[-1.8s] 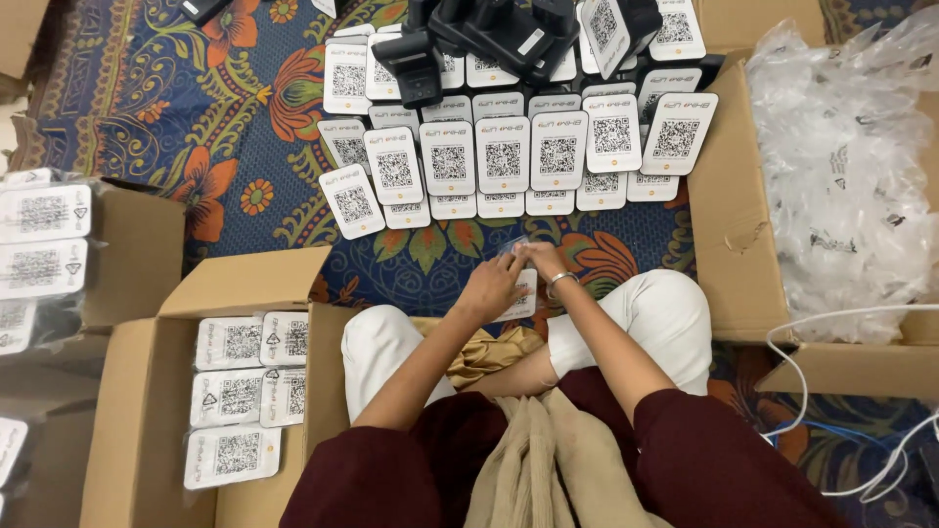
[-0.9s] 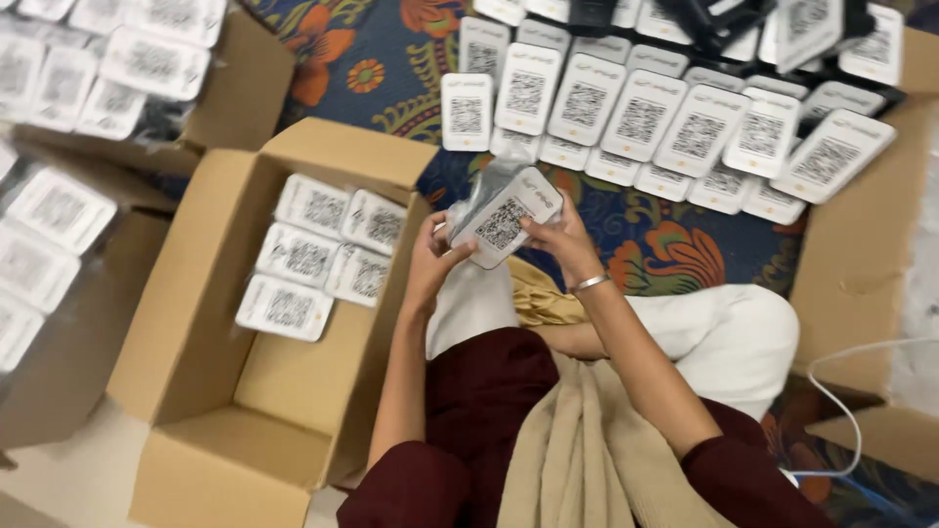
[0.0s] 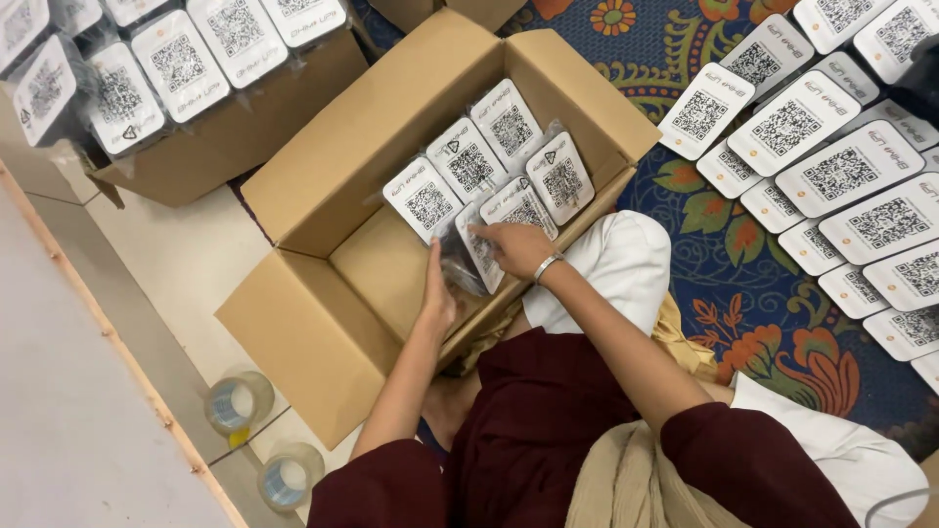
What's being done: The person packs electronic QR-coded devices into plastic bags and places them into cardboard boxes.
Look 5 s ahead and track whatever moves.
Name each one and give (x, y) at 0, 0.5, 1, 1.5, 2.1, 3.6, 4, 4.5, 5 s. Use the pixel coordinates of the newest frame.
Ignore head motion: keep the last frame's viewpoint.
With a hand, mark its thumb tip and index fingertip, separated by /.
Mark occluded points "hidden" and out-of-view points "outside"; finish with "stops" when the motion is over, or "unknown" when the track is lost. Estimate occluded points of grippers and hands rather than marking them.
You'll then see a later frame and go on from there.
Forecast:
QR device in plastic bag: (478, 246) (473, 264) (479, 259) (543, 266) stops
left hand: (438, 242)/(458, 250) (439, 231)/(445, 232) (435, 223)/(423, 225) (847, 260)/(867, 224) outside outside outside/(933, 304) outside/(932, 342) outside
right hand: (492, 257)/(469, 226) (485, 250)/(474, 245) (490, 240)/(477, 235) (772, 263)/(789, 231) outside outside outside outside (886, 393)/(902, 356)

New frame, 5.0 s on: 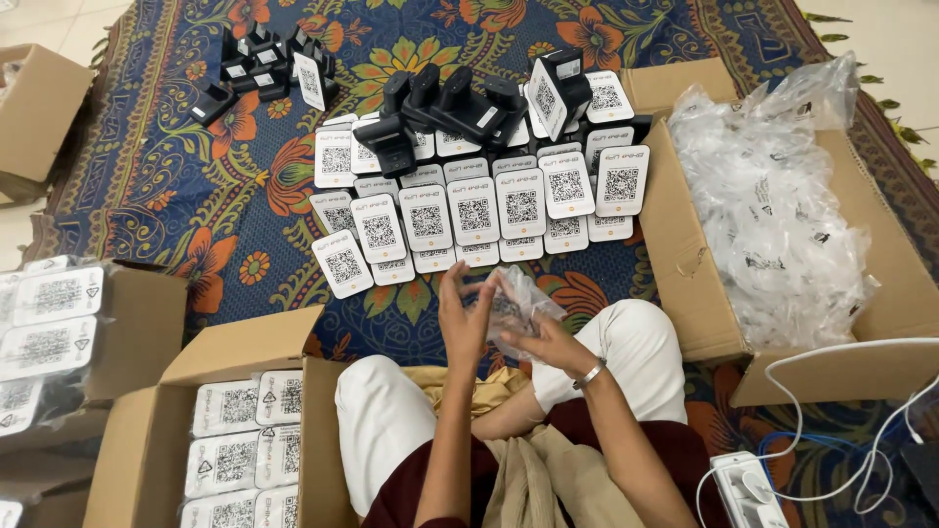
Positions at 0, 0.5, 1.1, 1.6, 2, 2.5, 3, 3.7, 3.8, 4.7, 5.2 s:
clear plastic bag: (515, 309) (515, 309) (531, 284) (526, 316) (505, 308) (506, 299) (526, 300) (504, 293) (497, 284) (413, 280) (438, 266)
left hand: (487, 280)/(464, 263) (478, 288)/(483, 282) (472, 283)/(475, 289) (475, 286)/(466, 289) (432, 282)/(429, 302) (436, 282)/(432, 296) (515, 293)/(475, 263) (478, 303)/(470, 299) (454, 305)/(449, 301) (409, 272)/(405, 269) (416, 270)/(408, 265)
right hand: (503, 338)/(497, 304) (525, 322)/(508, 294) (553, 292)/(539, 274) (564, 290)/(532, 270) (549, 310)/(536, 275) (554, 283)/(558, 242) (564, 287)/(543, 253) (501, 320)/(497, 286) (487, 327)/(480, 297) (367, 247)/(365, 240) (330, 249)/(310, 233)

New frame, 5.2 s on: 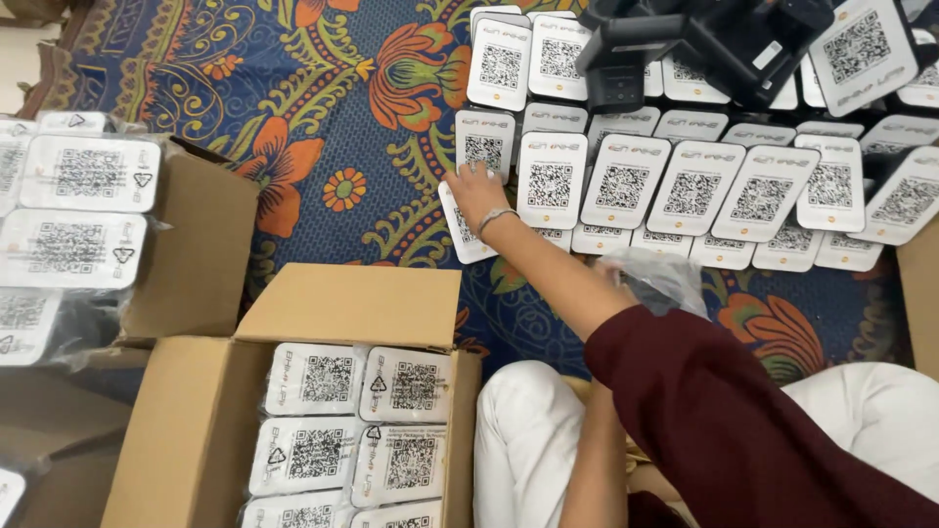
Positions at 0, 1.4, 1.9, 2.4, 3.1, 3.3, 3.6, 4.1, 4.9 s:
white and black QR device: (469, 220) outside (811, 390) (877, 461) (911, 464) (854, 469) (860, 482) (819, 431) (751, 402)
clear plastic bag: (656, 282) (723, 362) (696, 375) (720, 384) outside outside (823, 474) (769, 406) (790, 412)
left hand: (619, 279)/(600, 265) (666, 357)/(671, 318) (659, 375)/(653, 343) (689, 424)/(684, 382) (852, 449)/(894, 403) (828, 445)/(841, 410) (849, 420)/(865, 392) (837, 472)/(907, 413) outside
right hand: (469, 206)/(450, 177) outside (827, 459)/(806, 416) outside/(907, 465) outside outside/(907, 441) outside/(903, 437) (880, 450)/(851, 421) (758, 368)/(740, 350)

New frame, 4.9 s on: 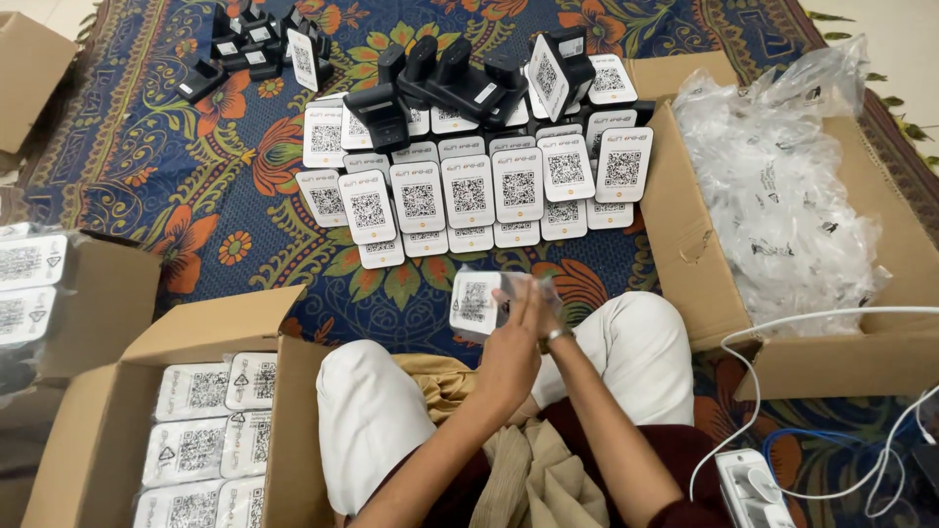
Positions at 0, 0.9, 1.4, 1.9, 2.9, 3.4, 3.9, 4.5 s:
white and black QR device: (478, 304) (483, 313) (487, 306) (478, 312) (470, 251) (361, 337) outside outside
clear plastic bag: (491, 301) (492, 290) (491, 286) (478, 297) (470, 251) (353, 335) outside outside
left hand: (527, 343)/(534, 283) (463, 254)/(465, 250) (466, 253)/(469, 245) (470, 272)/(470, 267) (429, 256)/(446, 251) (334, 389)/(311, 357) outside outside
right hand: (499, 287)/(498, 281) (523, 300)/(534, 297) (521, 291)/(520, 269) (491, 260)/(486, 260) (526, 249)/(534, 246) (377, 372)/(369, 317) (266, 527)/(190, 512) (253, 527)/(209, 510)

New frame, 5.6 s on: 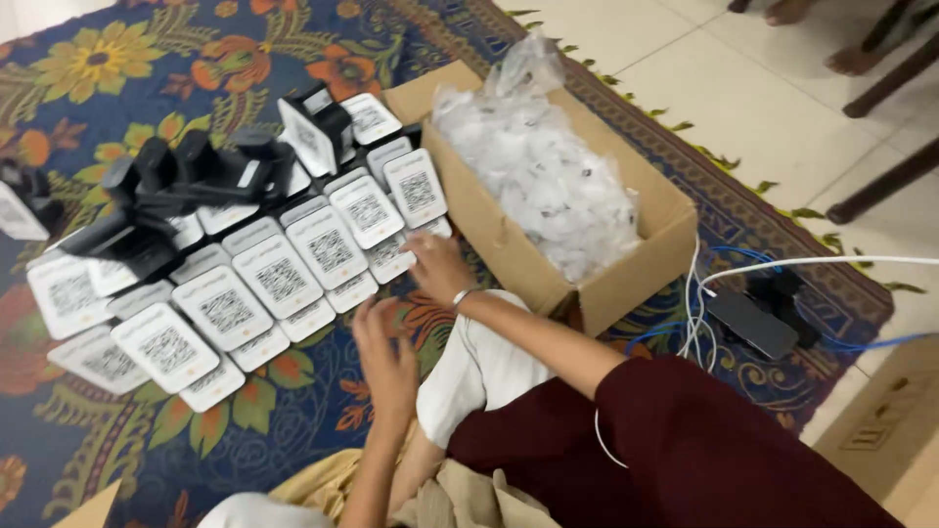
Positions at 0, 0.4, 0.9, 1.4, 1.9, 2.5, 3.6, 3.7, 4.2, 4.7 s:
clear plastic bag: hidden (563, 245) (338, 390) (323, 389) (355, 382) (375, 360) (355, 377) (355, 379) (374, 381) (370, 399)
left hand: (401, 334)/(392, 302) (518, 293)/(522, 264) (338, 393)/(340, 390) (297, 391)/(306, 388) (308, 384)/(331, 376) (299, 384)/(335, 371) (304, 386)/(313, 376) (307, 387)/(321, 379) (325, 377)/(338, 382) (312, 383)/(325, 388)
right hand: (413, 267)/(404, 249) (560, 230)/(552, 213) (359, 403)/(345, 390) (385, 361)/(375, 357) (386, 359)/(374, 362) (390, 378)/(389, 335) (380, 387)/(375, 343) (371, 408)/(365, 352) (383, 402)/(367, 390) (361, 427)/(355, 394)

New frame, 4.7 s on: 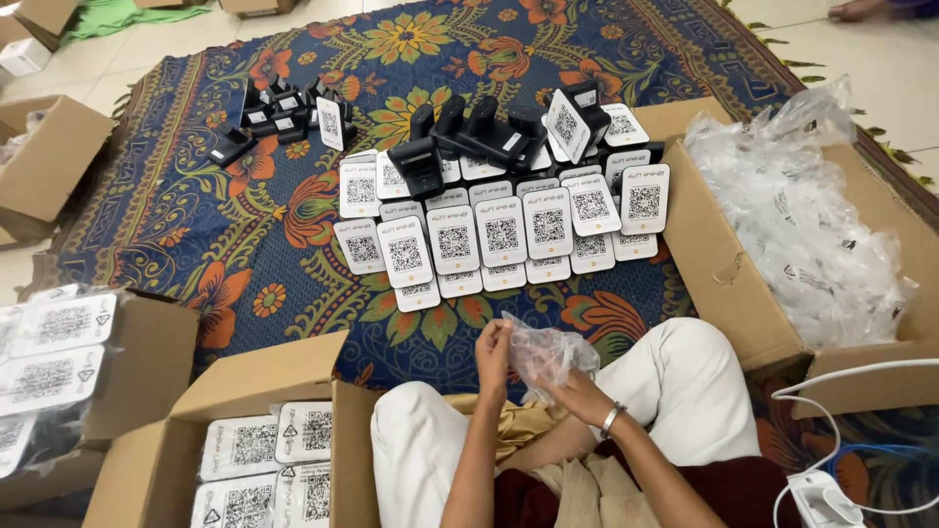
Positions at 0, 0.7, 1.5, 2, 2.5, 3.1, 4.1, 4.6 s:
clear plastic bag: (550, 358) (562, 369) (532, 356) (533, 345) (555, 333) (536, 336) (575, 294) (477, 290)
left hand: (508, 322)/(515, 332) (519, 330)/(529, 342) (462, 320)/(468, 328) (455, 325)/(474, 327) (414, 325)/(429, 327) (470, 321)/(471, 329) (528, 306)/(525, 306) (441, 299)/(435, 288)
right hand: (537, 377)/(536, 349) (531, 384)/(535, 352) (580, 356)/(562, 333) (597, 338)/(597, 294) (606, 333)/(606, 288) (608, 340)/(603, 307) (592, 341)/(596, 293) (531, 335)/(520, 321)

